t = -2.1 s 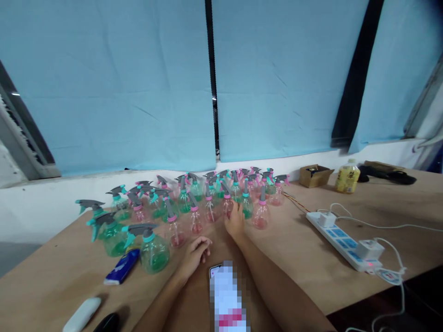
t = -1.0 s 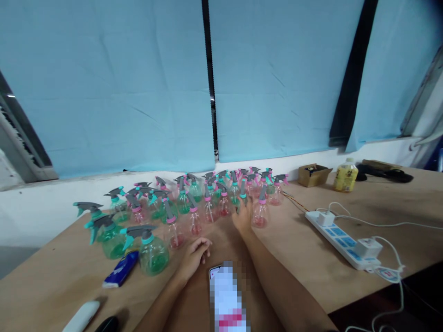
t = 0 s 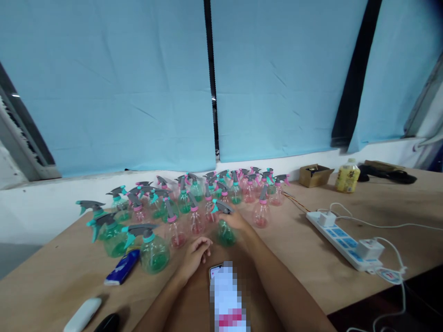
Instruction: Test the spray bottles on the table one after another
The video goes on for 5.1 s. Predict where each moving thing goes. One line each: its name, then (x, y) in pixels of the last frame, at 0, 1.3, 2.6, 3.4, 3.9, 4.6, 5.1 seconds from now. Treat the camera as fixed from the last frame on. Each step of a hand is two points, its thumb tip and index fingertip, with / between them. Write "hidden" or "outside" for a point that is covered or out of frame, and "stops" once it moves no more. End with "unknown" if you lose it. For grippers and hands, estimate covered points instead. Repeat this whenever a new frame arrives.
green spray bottle with grey and teal trigger: (225, 228) (226, 231) (225, 231) (236, 214) (239, 205) (240, 203) (239, 201)
right hand: (220, 216)/(216, 214) (219, 219)/(213, 219) (218, 220)/(211, 218) (235, 206)/(234, 199) (234, 211)/(242, 197) (240, 211)/(245, 194) (234, 209)/(241, 190)

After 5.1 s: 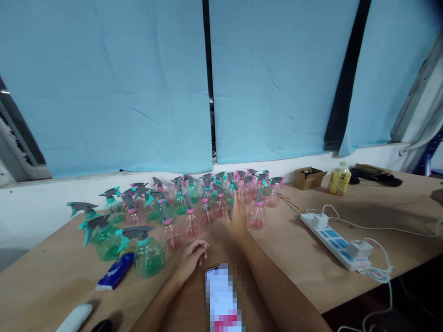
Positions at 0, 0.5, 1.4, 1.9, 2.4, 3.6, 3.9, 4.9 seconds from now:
pink spray bottle with grey and pink trigger: (258, 213) (257, 209) (216, 234) (216, 234) (216, 234) (222, 223) (236, 220) (258, 209)
left hand: (207, 244)/(209, 249) (206, 244)/(208, 248) (207, 245)/(208, 251) (207, 245)/(208, 251) (207, 245)/(208, 251) (207, 244)/(209, 251) (207, 244)/(208, 250) (141, 234)/(112, 233)
right hand: (230, 211)/(237, 192) (251, 201)/(266, 190) (210, 223)/(207, 225) (211, 224)/(208, 226) (211, 223)/(206, 224) (221, 209)/(218, 205) (235, 207)/(233, 207) (256, 207)/(266, 199)

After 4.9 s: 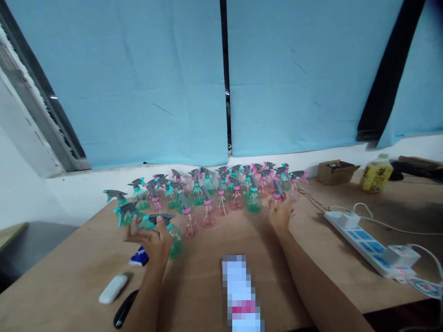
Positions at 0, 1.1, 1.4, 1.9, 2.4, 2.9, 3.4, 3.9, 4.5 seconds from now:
green spray bottle with grey and teal trigger: (168, 239) (219, 232) (228, 226) (239, 224) (237, 228) stops
right hand: (273, 200)/(284, 192) (227, 223)/(227, 207) (227, 220)/(225, 214) (235, 211)/(235, 211) (226, 216)/(224, 212) (232, 219)/(229, 218) (232, 218)/(226, 216) stops

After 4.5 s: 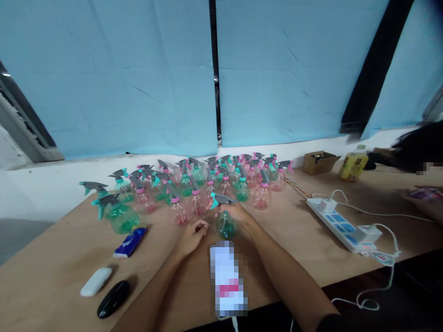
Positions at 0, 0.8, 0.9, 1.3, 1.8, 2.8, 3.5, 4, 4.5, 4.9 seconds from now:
green spray bottle with grey and teal trigger: (226, 219) (226, 218) (225, 218) (223, 213) (208, 214) (175, 228) (157, 227) (147, 228) (150, 225) (150, 225)
pink spray bottle with grey and pink trigger: (179, 209) (179, 209) (179, 209) (179, 209) (179, 209) (179, 209) (179, 209) (179, 209) (176, 208) (191, 218)
left hand: (206, 226)/(209, 229) (207, 227)/(210, 229) (207, 227)/(210, 229) (207, 225)/(210, 228) (206, 226)/(207, 232) (207, 225)/(209, 229) (178, 214)/(180, 217) (170, 213)/(168, 213) (185, 210)/(167, 201) (192, 215)/(181, 205)
right hand: (220, 208)/(212, 204) (219, 208)/(214, 207) (218, 208)/(213, 204) (217, 205)/(216, 202) (213, 209)/(211, 206) (205, 232)/(195, 231) (208, 217)/(200, 215) (213, 216)/(203, 212) (212, 214)/(204, 211) (209, 210)/(205, 205)

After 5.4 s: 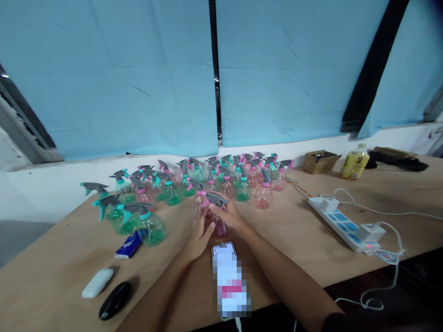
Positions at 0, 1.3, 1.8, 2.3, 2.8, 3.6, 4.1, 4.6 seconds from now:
pink spray bottle with grey and pink trigger: (219, 217) (225, 219) (226, 219) (225, 219) (223, 215) (202, 216) (195, 214) (186, 212)
left hand: (213, 224)/(209, 208) (206, 217)/(206, 213) (209, 220)/(212, 220) (210, 221)/(213, 222) (210, 222)/(211, 228) (210, 229)/(211, 236) (204, 225)/(205, 230) (200, 219)/(203, 218)
right hand: (211, 204)/(209, 193) (220, 208)/(218, 209) (220, 209)/(218, 208) (220, 208)/(219, 207) (217, 205)/(215, 203) (204, 217)/(202, 205) (202, 221)/(200, 207) (202, 224)/(197, 215)

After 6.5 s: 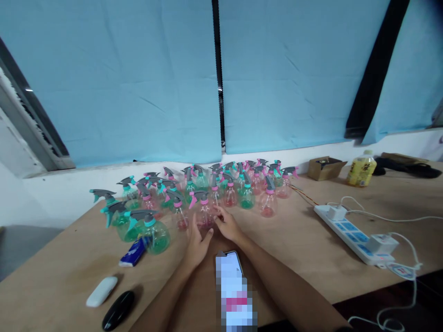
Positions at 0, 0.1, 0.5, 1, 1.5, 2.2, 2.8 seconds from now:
pink spray bottle with grey and pink trigger: (205, 212) (205, 213) (215, 215) (225, 221) (228, 225) (226, 228) (225, 228)
right hand: (215, 217)/(213, 207) (216, 217)/(213, 208) (222, 208)/(223, 211) (221, 207)/(221, 204) (221, 213)/(218, 205) (216, 215)/(208, 212) (217, 216)/(208, 212)

